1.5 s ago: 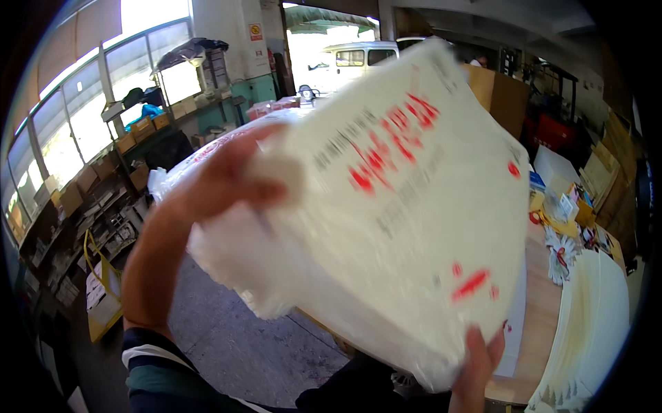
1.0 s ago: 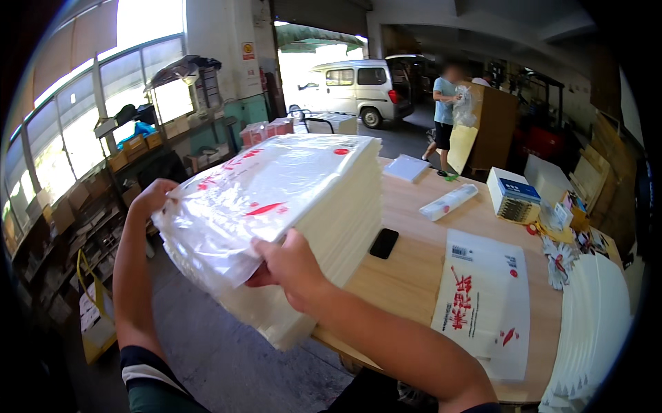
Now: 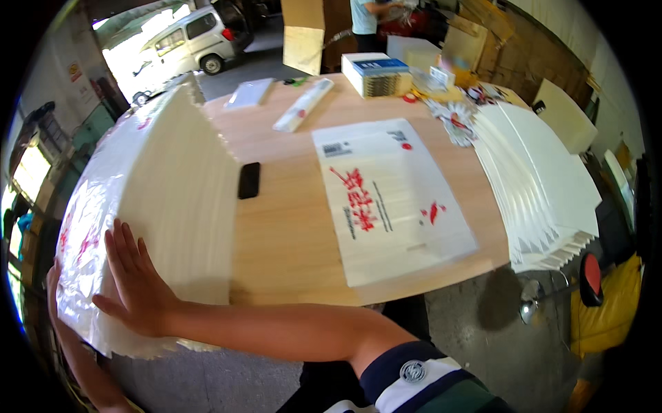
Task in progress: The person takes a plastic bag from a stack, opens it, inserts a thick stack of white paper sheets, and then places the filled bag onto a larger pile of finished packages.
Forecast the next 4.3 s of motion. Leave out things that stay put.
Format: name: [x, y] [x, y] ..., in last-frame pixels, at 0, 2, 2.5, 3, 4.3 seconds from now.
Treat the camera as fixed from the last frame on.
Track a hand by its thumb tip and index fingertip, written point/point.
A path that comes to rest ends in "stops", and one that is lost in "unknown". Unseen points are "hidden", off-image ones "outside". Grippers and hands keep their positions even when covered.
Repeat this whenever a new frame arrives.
clear plastic bag with red print: [391, 198] [402, 193] [408, 197] [413, 213] [410, 74]
left hand: [70, 273]/[70, 277] [427, 239]/[418, 232] [409, 193]/[403, 192] [390, 209]/[382, 202] [330, 33]/[321, 46]
right hand: [103, 297]/[111, 232] [460, 215]/[463, 214] [457, 207]/[452, 207] [474, 223]/[463, 201] [494, 87]/[496, 89]

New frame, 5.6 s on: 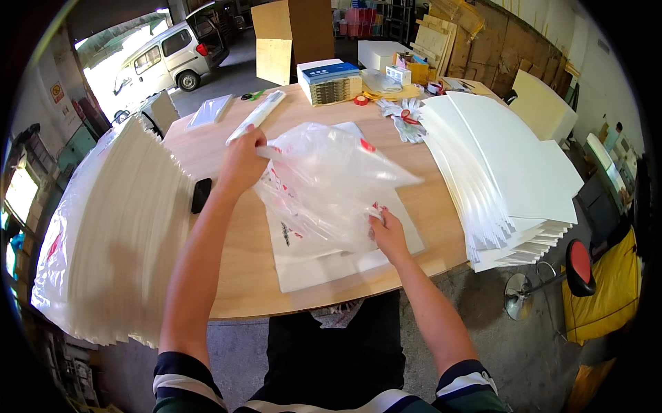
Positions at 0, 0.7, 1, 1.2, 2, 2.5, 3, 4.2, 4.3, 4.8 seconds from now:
clear plastic bag with red print: [329, 186] [328, 188] [353, 144] [342, 171] [312, 198] [334, 169] [334, 185] [328, 193] stops
bundle of white paper sheets: [512, 155] [512, 155] [512, 155] [512, 155] [512, 155] [512, 155] [512, 155] [492, 135] [495, 131] [462, 200]
left hand: [265, 152]/[260, 148] [251, 180]/[252, 169] [273, 141]/[274, 119] [283, 135]/[300, 119] [296, 218]/[266, 195] [263, 150]/[252, 139] [278, 176]/[288, 159] [377, 262]/[379, 244] [399, 249]/[401, 237] [423, 215]/[421, 195]
right hand: [372, 216]/[370, 219] [389, 217]/[389, 213] [417, 189]/[422, 178] [378, 221]/[389, 214] [364, 214]/[366, 213] [403, 177]/[405, 173] [383, 201]/[388, 203] [507, 190]/[510, 186] [513, 190]/[514, 186] [457, 300]/[464, 277]

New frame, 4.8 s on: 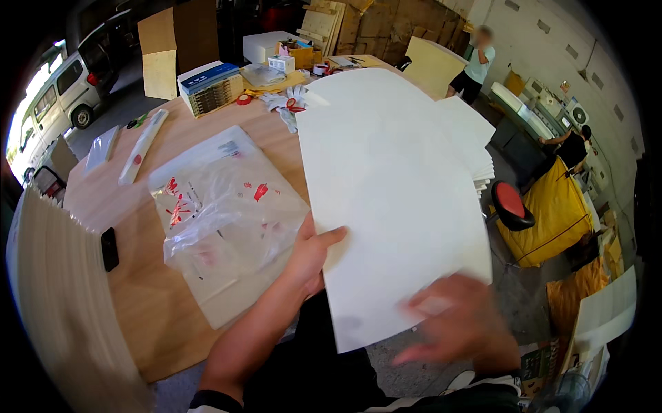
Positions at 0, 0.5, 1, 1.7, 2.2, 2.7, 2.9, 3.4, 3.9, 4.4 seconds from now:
clear plastic bag with red print: [230, 215] [230, 215] [230, 215] [230, 215] [230, 215] [230, 215] [230, 215] [235, 208] [298, 201] [324, 185]
bundle of white paper sheets: [393, 217] [392, 227] [396, 230] [436, 185] [411, 208] [415, 221] [390, 268] [297, 267] [294, 242] [309, 233]
left hand: [346, 230]/[339, 204] [335, 255]/[329, 224] [338, 272]/[330, 241] [392, 340]/[394, 300] [363, 330]/[342, 278] [342, 348]/[315, 301] [200, 275]/[158, 270] [225, 257]/[218, 246] [278, 360]/[233, 329] [257, 343]/[253, 330]
right hand: [411, 325]/[414, 300] [474, 239]/[468, 228] [461, 267]/[456, 256] [398, 316]/[398, 302] [406, 318]/[402, 313] [423, 338]/[429, 324] [428, 353]/[437, 337] [370, 314]/[369, 296] [338, 285]/[331, 261] [367, 250]/[350, 232]

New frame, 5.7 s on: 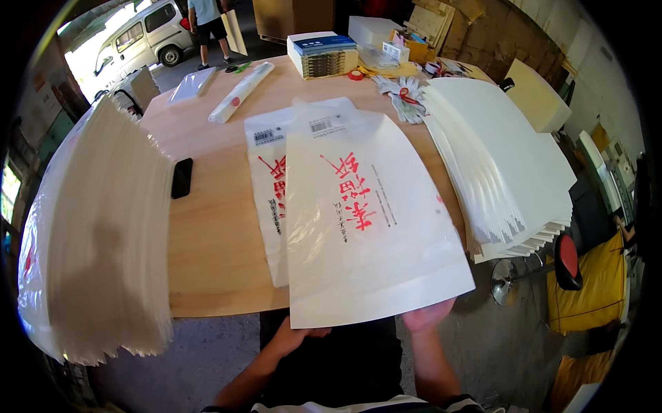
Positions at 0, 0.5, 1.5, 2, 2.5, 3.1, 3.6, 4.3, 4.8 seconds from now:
clear plastic bag with red print: [364, 201] [367, 203] [372, 208] [355, 217] [369, 224] [374, 213] [370, 227] [374, 232] [369, 224]
bundle of white paper sheets: [370, 222] [378, 222] [382, 218] [365, 225] [376, 231] [379, 215] [375, 224] [382, 231] [373, 218]
left hand: [317, 317]/[323, 316] [343, 286]/[350, 275] [308, 306]/[321, 294] [316, 311]/[325, 295] [410, 332]/[418, 324] [309, 319]/[316, 316] [333, 328]/[345, 306] [390, 341]/[402, 326] [299, 325]/[306, 310]
right hand: [454, 280]/[430, 256] [405, 299]/[413, 281] [402, 294]/[403, 277] [391, 293]/[391, 276] [395, 301]/[395, 291] [399, 285]/[402, 271] [389, 292]/[391, 276] [407, 298]/[402, 294] [396, 284]/[395, 275]

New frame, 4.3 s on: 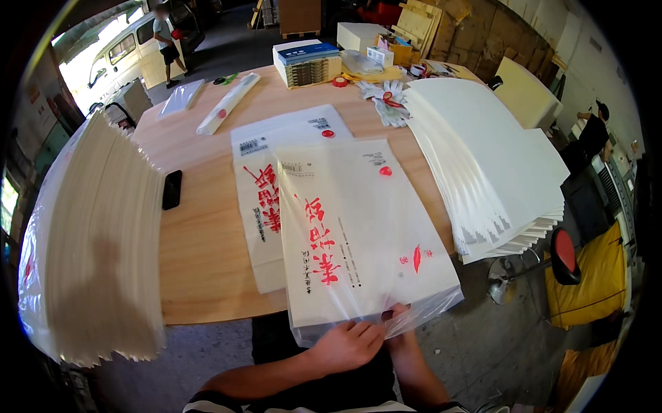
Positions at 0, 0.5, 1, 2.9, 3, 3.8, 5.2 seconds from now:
clear plastic bag with red print: [359, 235] [351, 225] [350, 232] [348, 230] [348, 230] [345, 227] [42, 252]
bundle of white paper sheets: [359, 233] [351, 221] [350, 227] [348, 226] [348, 225] [344, 222] [43, 244]
left hand: [369, 342]/[380, 327] [280, 328]/[285, 312] [288, 347]/[293, 342] [287, 312]/[277, 296] [287, 313]/[277, 296] [293, 291]/[290, 276] unknown
right hand: [390, 300]/[385, 296] [377, 285]/[376, 277] [385, 278]/[376, 274] [434, 304]/[437, 299] [436, 306]/[438, 301] [418, 271]/[413, 263] unknown

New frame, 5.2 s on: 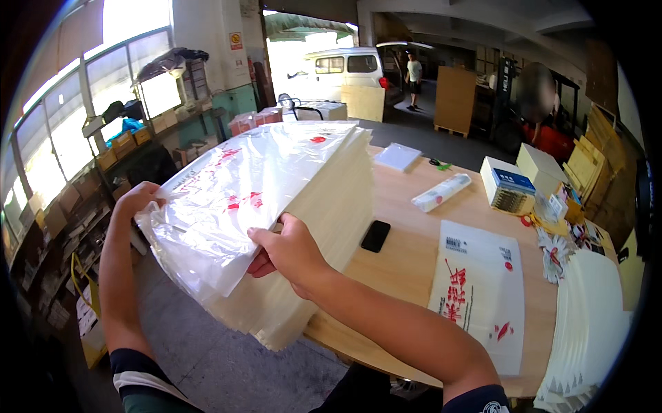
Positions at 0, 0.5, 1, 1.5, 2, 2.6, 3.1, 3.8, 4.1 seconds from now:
clear plastic bag with red print: [248, 184] [249, 185] [274, 162] stops
bundle of white paper sheets: [253, 180] [254, 181] [278, 160] stops
clear plastic bag with red print: [479, 292] [479, 292] [479, 292] [479, 292] [497, 291] [497, 290] [497, 287] [504, 287] [505, 301]
left hand: [159, 204]/[162, 198] [165, 196]/[170, 188] [174, 195]/[177, 192] unknown
right hand: [249, 234]/[259, 228] [244, 247]/[273, 220] [234, 236]/[274, 201] [454, 335]/[464, 319] [470, 362]/[482, 347] [500, 338]/[501, 334] [525, 332]/[525, 332] [518, 335]/[522, 331] [525, 335]/[530, 326]

